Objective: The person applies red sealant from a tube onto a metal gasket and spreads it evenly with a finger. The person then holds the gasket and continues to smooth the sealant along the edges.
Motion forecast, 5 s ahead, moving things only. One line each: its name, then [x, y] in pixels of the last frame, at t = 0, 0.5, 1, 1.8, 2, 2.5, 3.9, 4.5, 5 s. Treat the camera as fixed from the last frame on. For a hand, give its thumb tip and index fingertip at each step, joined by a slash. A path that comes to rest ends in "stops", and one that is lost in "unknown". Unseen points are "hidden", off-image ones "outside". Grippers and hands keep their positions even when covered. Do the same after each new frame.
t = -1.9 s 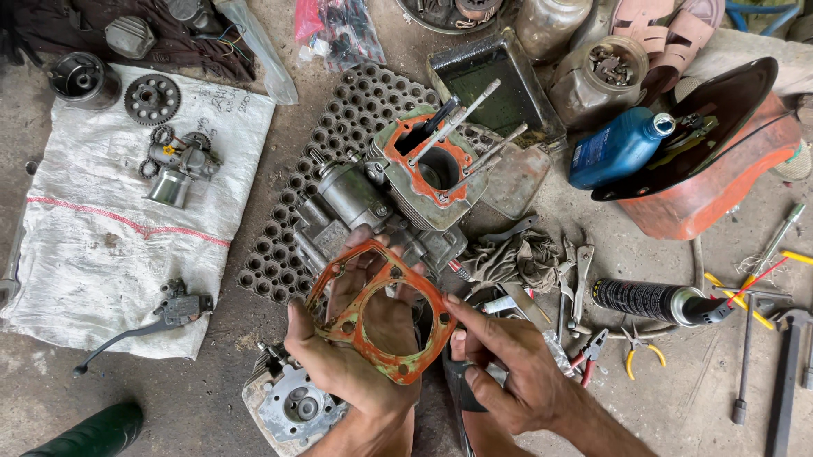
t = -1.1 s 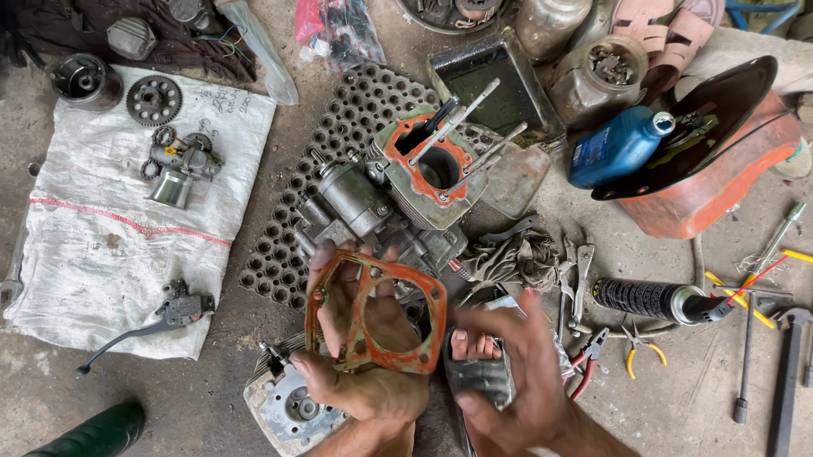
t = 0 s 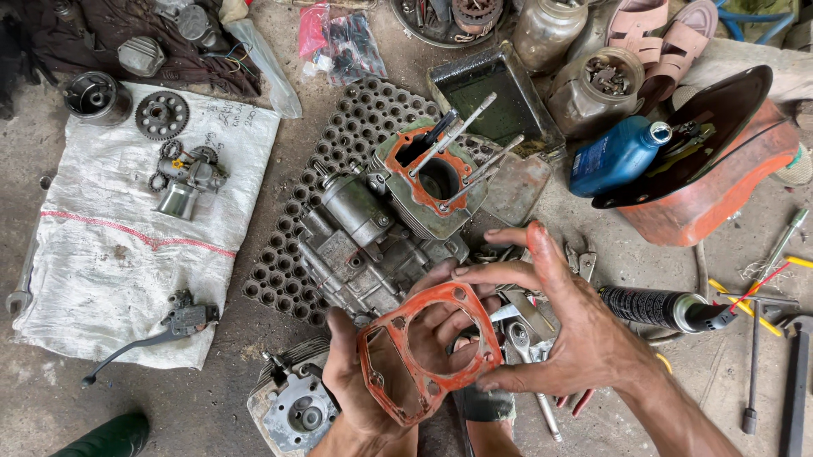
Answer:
metal gasket coated with red sealant: [427, 352] [410, 330] [398, 330] [404, 331] [409, 333] [402, 339] [391, 327] [403, 331] [415, 338]
left hand: [325, 313]/[453, 268] [333, 302]/[419, 260] [327, 312]/[409, 249] [326, 292]/[421, 251] [338, 296]/[430, 260] [332, 318]/[426, 263] [301, 306]/[399, 247] [317, 311]/[412, 252] [324, 312]/[438, 273]
right hand: [479, 380]/[542, 225] [461, 365]/[479, 342] [464, 371]/[454, 306] [486, 354]/[462, 306] [505, 369]/[485, 311] [491, 376]/[452, 303] [466, 391]/[456, 319] [460, 413]/[414, 351] [486, 436]/[409, 365]

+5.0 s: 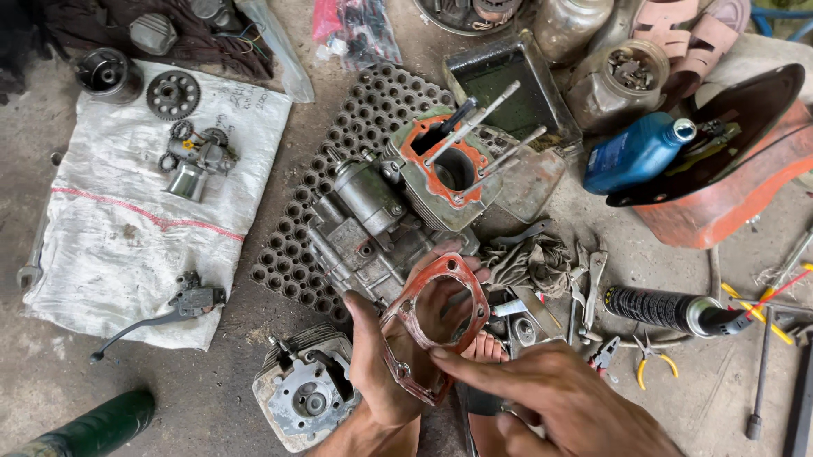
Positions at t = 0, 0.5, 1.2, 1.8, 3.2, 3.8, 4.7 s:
metal gasket coated with red sealant: [433, 328] [425, 324] [411, 317] [415, 312] [411, 296] [397, 295] [396, 301]
left hand: [342, 298]/[458, 263] [335, 297]/[454, 260] [331, 313]/[422, 240] [320, 290]/[421, 239] [320, 280]/[408, 224] [308, 289]/[388, 234] [324, 371]/[349, 228]
right hand: [504, 429]/[428, 355] [511, 416]/[456, 332] [479, 397]/[456, 316] [476, 410]/[472, 347] [516, 392]/[448, 334] [473, 367]/[443, 333] [468, 413]/[439, 352]

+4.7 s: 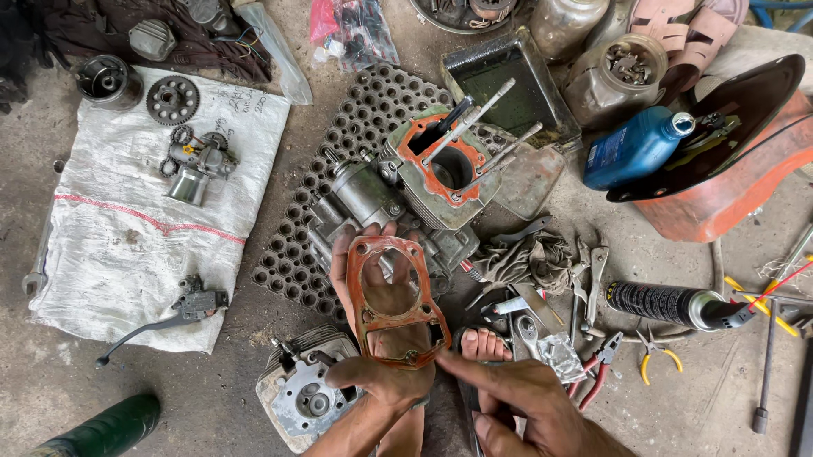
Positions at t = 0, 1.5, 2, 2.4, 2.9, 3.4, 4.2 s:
metal gasket coated with red sealant: [396, 303] [423, 311] [423, 314] [413, 311] [432, 318] [457, 335] [446, 321]
left hand: [326, 374]/[349, 231] [314, 321]/[414, 226] [322, 310]/[418, 230] [308, 314]/[406, 231] [334, 358]/[408, 240] [346, 276]/[472, 254] [366, 287]/[463, 255]
right hand: [470, 414]/[440, 354] [497, 392]/[443, 342] [509, 363]/[467, 315] [494, 389]/[467, 322] [455, 406]/[525, 240] [494, 394]/[464, 266] [445, 406]/[421, 291]

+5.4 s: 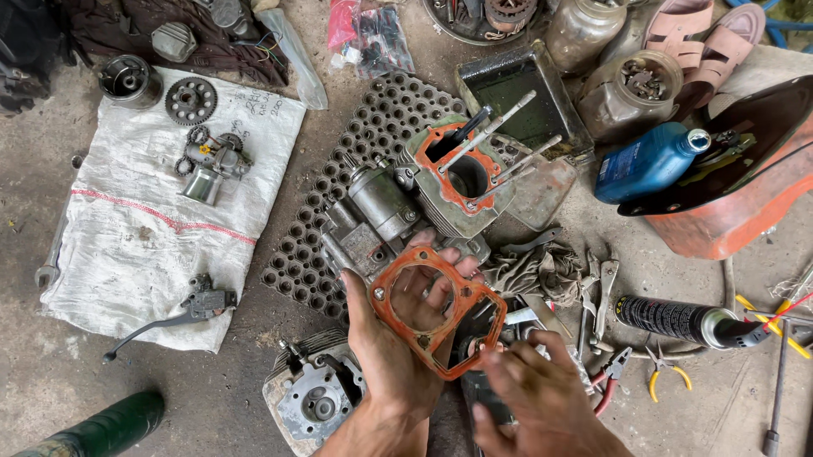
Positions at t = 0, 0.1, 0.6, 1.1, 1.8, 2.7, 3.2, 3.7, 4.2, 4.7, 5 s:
metal gasket coated with red sealant: [437, 312] [431, 309] [415, 304] [407, 303] [425, 309] [427, 311] [425, 312] [432, 314] [437, 307] [429, 317] [419, 300]
left hand: [340, 274]/[431, 238] [334, 270]/[425, 232] [324, 282]/[407, 235] [317, 303]/[381, 238] [331, 313]/[406, 241] [329, 316]/[408, 244] [321, 318]/[399, 244] [325, 296]/[411, 239] [349, 273]/[430, 248] [386, 279]/[450, 269] [357, 270]/[429, 244]
right hand: [478, 410]/[490, 349] [462, 392]/[460, 341] [486, 363]/[480, 292] [467, 412]/[450, 341] [491, 404]/[456, 317] [489, 387]/[461, 300] [495, 425]/[442, 373] [509, 378]/[541, 294] [513, 393]/[542, 327] [503, 390]/[495, 312] [508, 361]/[486, 293]

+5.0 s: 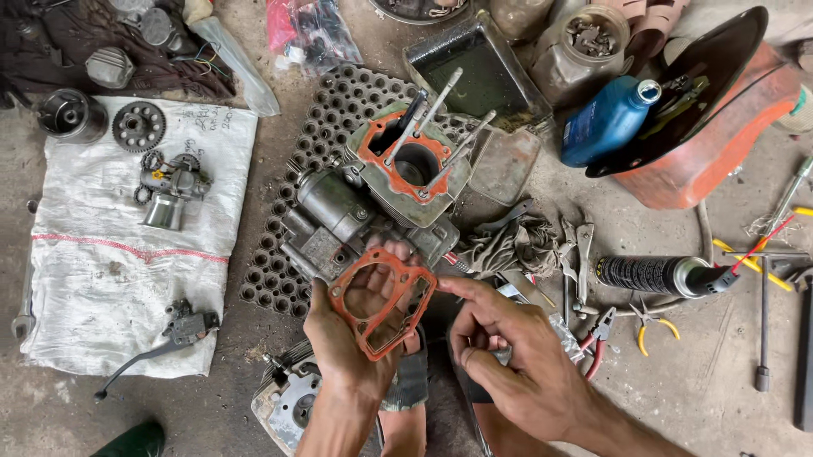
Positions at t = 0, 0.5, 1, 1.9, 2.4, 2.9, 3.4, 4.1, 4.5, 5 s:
metal gasket coated with red sealant: [382, 300] [372, 295] [349, 300] [344, 313] [343, 316] [352, 307] [357, 314] [363, 320] [392, 321] [491, 282]
left hand: [316, 279]/[384, 241] [278, 294]/[352, 238] [289, 375]/[294, 267] [291, 414]/[279, 292] [272, 422]/[270, 292] [243, 336]/[307, 249] [255, 362]/[315, 255] [255, 364]/[319, 259] [276, 367]/[374, 264] [506, 401]/[408, 227]
right hand: [469, 351]/[438, 286] [474, 394]/[426, 347] [447, 351]/[411, 303] [463, 376]/[425, 313] [457, 390]/[403, 339] [470, 339]/[444, 294] [440, 392]/[396, 338] [448, 375]/[434, 292] [418, 381]/[448, 255] [554, 326]/[464, 243]

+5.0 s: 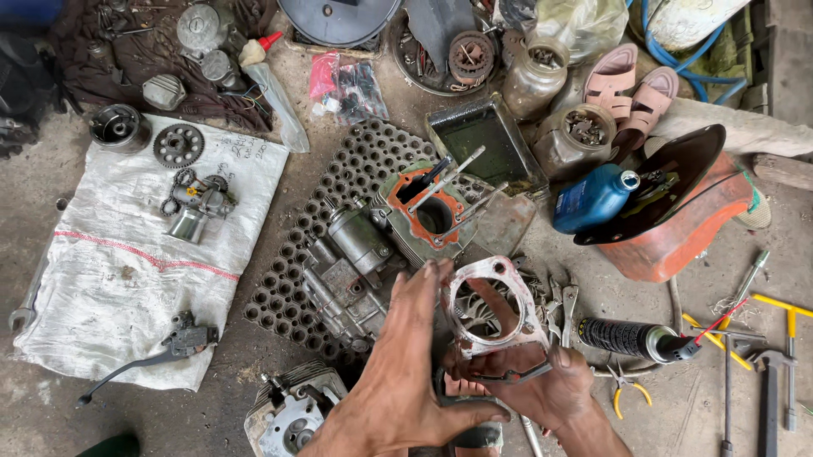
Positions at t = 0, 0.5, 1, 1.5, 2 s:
metal gasket coated with red sealant: [497, 320] [500, 344] [574, 444] [510, 361] [483, 176]
left hand: [501, 423]/[436, 266] [503, 415]/[464, 277] outside/[527, 389] [429, 430]/[520, 410] [379, 266]/[383, 201]
right hand: [547, 358]/[474, 286] [578, 363]/[479, 297] outside/[463, 378] outside/[484, 414] [455, 217]/[519, 124]

